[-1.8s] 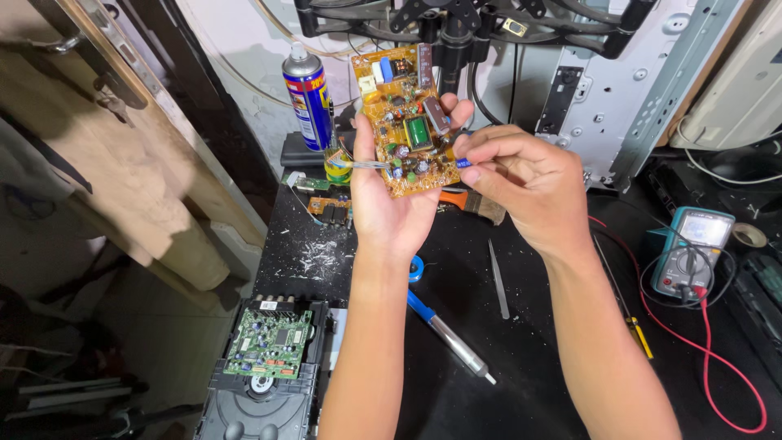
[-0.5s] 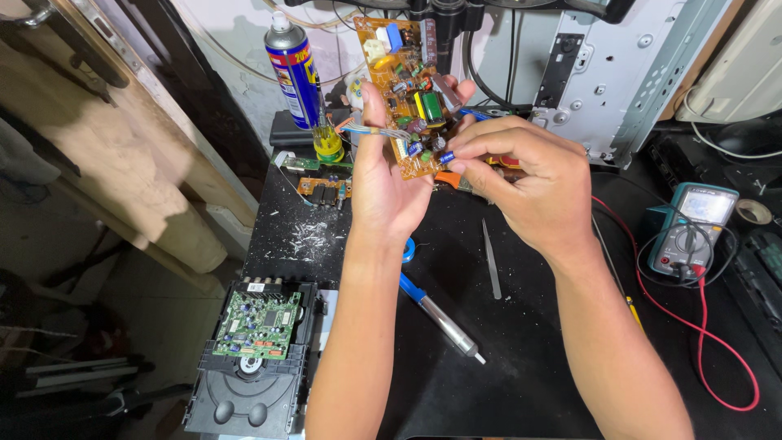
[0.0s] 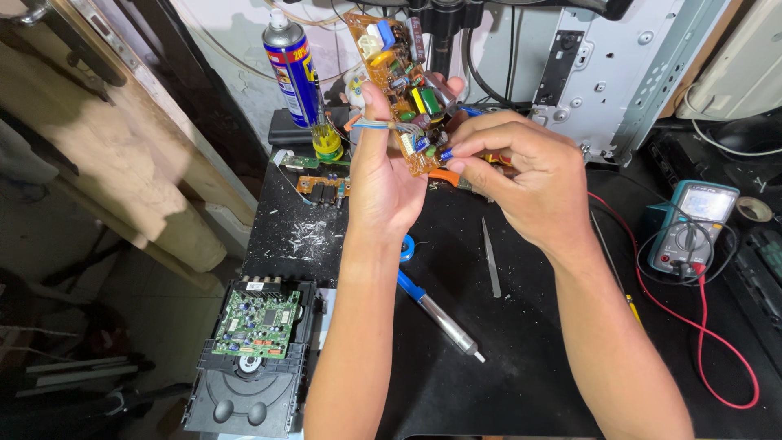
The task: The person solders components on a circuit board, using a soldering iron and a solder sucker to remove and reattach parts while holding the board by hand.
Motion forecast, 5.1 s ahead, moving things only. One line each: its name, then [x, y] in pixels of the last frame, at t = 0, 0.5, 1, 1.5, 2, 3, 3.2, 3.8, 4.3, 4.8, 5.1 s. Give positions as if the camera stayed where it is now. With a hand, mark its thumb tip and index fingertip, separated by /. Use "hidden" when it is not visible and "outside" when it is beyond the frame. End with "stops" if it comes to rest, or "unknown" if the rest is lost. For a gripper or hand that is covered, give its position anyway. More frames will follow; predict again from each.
green and orange power supply circuit board: [401, 94] [401, 94] [402, 95] [403, 97] [404, 111] [409, 118] [408, 119] [407, 117] [414, 95] stops
small blue capacitor: [446, 155] [451, 152] [452, 149] [452, 146] [476, 121] hidden hidden hidden hidden hidden hidden
left hand: [359, 90]/[426, 80] [371, 94]/[418, 75] [381, 100]/[397, 110] [379, 99]/[402, 87] [395, 98]/[416, 81] [411, 92]/[399, 97] [411, 93]/[395, 98] [410, 90]/[405, 93] [419, 99]/[382, 89] stops
right hand: [457, 164]/[460, 152] [461, 156]/[463, 143] [462, 154]/[466, 142] [461, 153]/[464, 139] [469, 148]/[481, 115] [477, 140]/[482, 110] [476, 138]/[484, 111] [474, 140]/[485, 115] [476, 137]/[475, 122] [474, 139]/[467, 120] [471, 138]/[469, 116]

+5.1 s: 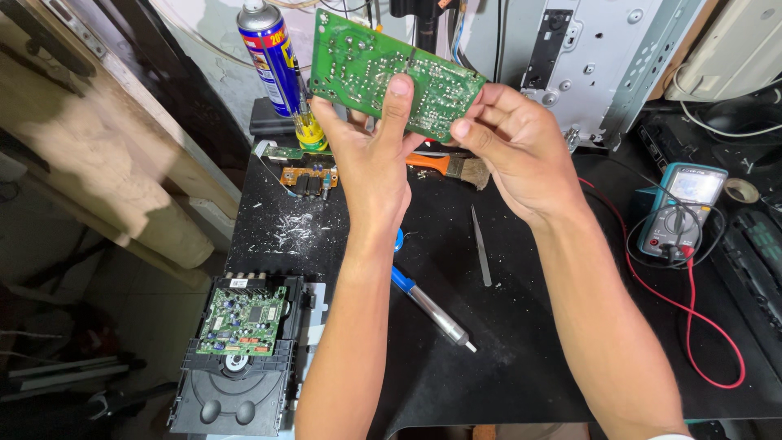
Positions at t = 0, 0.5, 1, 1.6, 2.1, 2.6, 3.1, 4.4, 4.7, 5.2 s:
green and orange power supply circuit board: [395, 75] [400, 74] [392, 71] [388, 73] [382, 64] [352, 61] [357, 64] [361, 63] [363, 64] [348, 53]
metal tweezers: [481, 247] [481, 247] [481, 247] [481, 247] [483, 255] [486, 147] [510, 81] [495, 122] [493, 127] [521, 107]
left hand: [401, 83]/[357, 69] [422, 91]/[362, 65] [422, 97]/[355, 72] [419, 102]/[346, 71] [415, 94]/[348, 64] [385, 81]/[315, 67] [389, 84]/[319, 70] [391, 88]/[317, 64] [391, 88]/[316, 62] [383, 83]/[299, 59]
right hand: [457, 124]/[454, 100] [463, 119]/[449, 99] [455, 121]/[459, 93] [477, 103]/[471, 88] [464, 234]/[479, 209] [496, 109]/[480, 104] [480, 93]/[488, 75] [463, 115]/[480, 115] [460, 120]/[477, 118] [510, 90]/[492, 87]

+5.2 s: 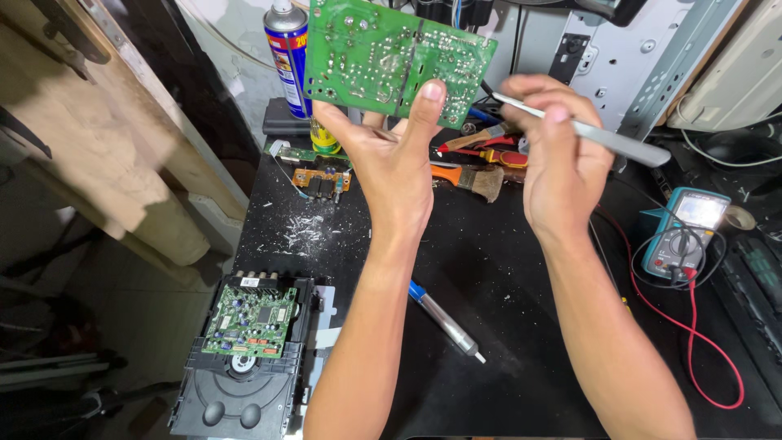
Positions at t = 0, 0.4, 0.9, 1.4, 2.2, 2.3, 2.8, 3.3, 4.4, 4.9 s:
green and orange power supply circuit board: [398, 61] [446, 73] [459, 80] [467, 79] [469, 81] [469, 80] [451, 75] [454, 77] stops
metal tweezers: [579, 128] [570, 118] [593, 112] [597, 110] [594, 109] [595, 106] [585, 113] [590, 119] [579, 123] [580, 126]
left hand: [433, 93]/[344, 63] [481, 112]/[403, 76] [495, 117]/[418, 85] [502, 116]/[419, 79] [505, 118]/[423, 82] [506, 119]/[424, 84] [485, 114]/[396, 73] [489, 115]/[408, 78] [488, 117]/[403, 74] [492, 116]/[410, 72]
right hand: [557, 110]/[536, 105] [505, 126]/[511, 119] [515, 127]/[529, 129] [522, 129]/[538, 130] [523, 132]/[535, 139] [524, 136]/[525, 129] [508, 132]/[509, 125] [511, 126]/[513, 129] [508, 125]/[509, 135] [510, 130]/[512, 137]

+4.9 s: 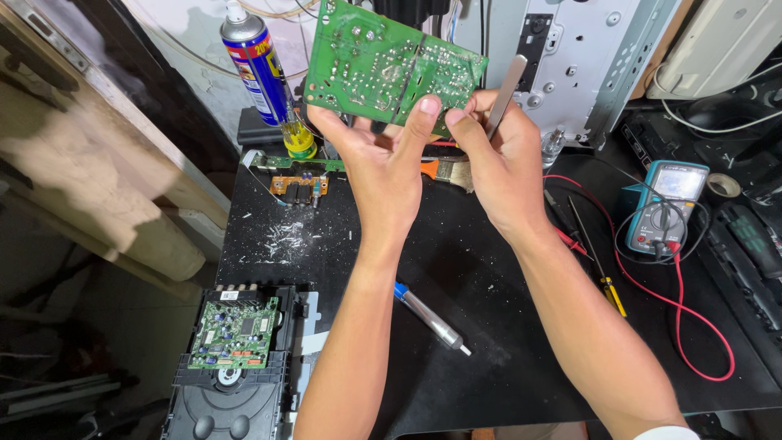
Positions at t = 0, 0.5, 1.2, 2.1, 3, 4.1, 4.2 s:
green and orange power supply circuit board: [395, 67] [392, 67] [388, 66] [390, 66] [390, 68] [459, 118] [453, 116]
metal tweezers: [501, 105] [502, 101] [514, 103] [513, 124] [510, 129] [481, 219] [483, 218]
left hand: [430, 103]/[345, 68] [427, 106]/[337, 70] [422, 103]/[332, 68] [423, 104]/[336, 66] [422, 107]/[341, 69] [465, 126]/[458, 119] [460, 123]/[455, 115]
right hand: [457, 115]/[461, 121] [457, 116]/[462, 118] [468, 109]/[468, 106] [465, 112]/[462, 98] [464, 113]/[462, 107] [487, 223]/[483, 211] [488, 224]/[484, 211]

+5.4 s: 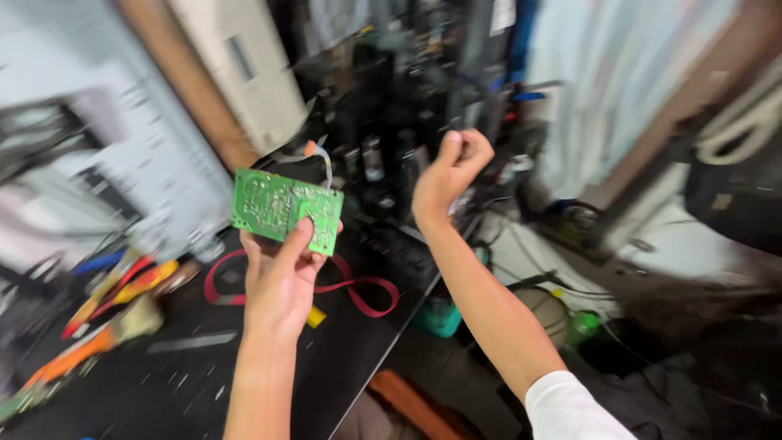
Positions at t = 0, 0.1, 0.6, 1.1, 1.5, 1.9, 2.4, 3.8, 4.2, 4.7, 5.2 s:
green and orange power supply circuit board: [287, 211] [283, 225] [273, 272] [222, 289] [175, 264] [202, 182] [268, 175] [297, 198] [308, 196] stops
blue-handled soldering iron: [528, 95] [528, 95] [393, 134] [364, 105] [414, 66] [442, 86] [423, 149] [340, 214] [373, 202] [383, 197] [444, 191]
blue solder wire spool: hidden hidden hidden hidden hidden [265, 280] [265, 280] [326, 252] [332, 250] [340, 246] [340, 246]
left hand: [307, 225]/[271, 202] [304, 238]/[268, 214] [292, 283]/[260, 265] [241, 297]/[206, 284] [193, 271]/[162, 255] [218, 191]/[190, 180] [281, 185]/[248, 179] [313, 207]/[272, 198] [324, 206]/[280, 198] [326, 203]/[283, 195] [319, 199]/[284, 198]
right hand: [455, 135]/[465, 130] [461, 144]/[465, 144] [377, 137]/[389, 129] [343, 129]/[359, 96] [398, 80]/[428, 60] [482, 90]/[512, 85] [433, 152]/[458, 129] [351, 246]/[344, 218] [352, 231]/[372, 197] [371, 209]/[381, 193] [452, 182]/[439, 180]

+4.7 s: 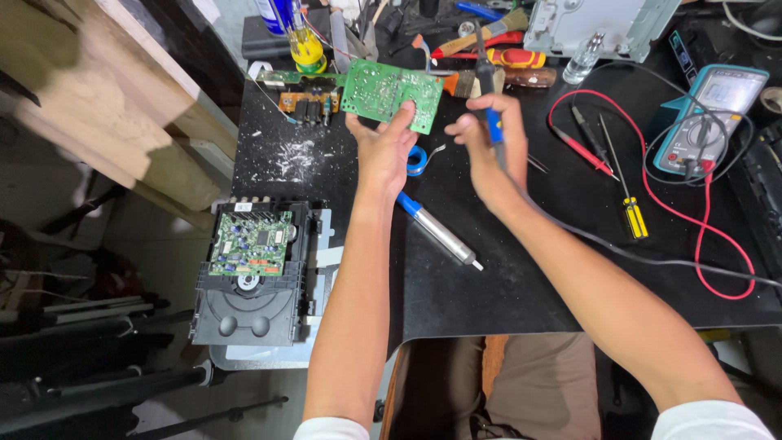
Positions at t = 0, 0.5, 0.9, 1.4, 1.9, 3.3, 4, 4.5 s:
green and orange power supply circuit board: [392, 97] [385, 96] [391, 94] [389, 96] [388, 96] [413, 76] stops
blue-handled soldering iron: [490, 104] [564, 109] [547, 123] [544, 125] [542, 126] [579, 104] [574, 107] [571, 104]
left hand: [410, 108]/[360, 96] [402, 103]/[361, 99] [409, 107]/[357, 97] [408, 107]/[357, 99] [407, 106]/[355, 98] [433, 99]/[370, 70] stops
right hand: [461, 123]/[477, 105] [568, 103]/[550, 99] [565, 114]/[545, 118] [560, 116]/[544, 120] [555, 117]/[538, 122] [611, 96]/[583, 102] [603, 108]/[579, 100] [593, 95]/[575, 99]

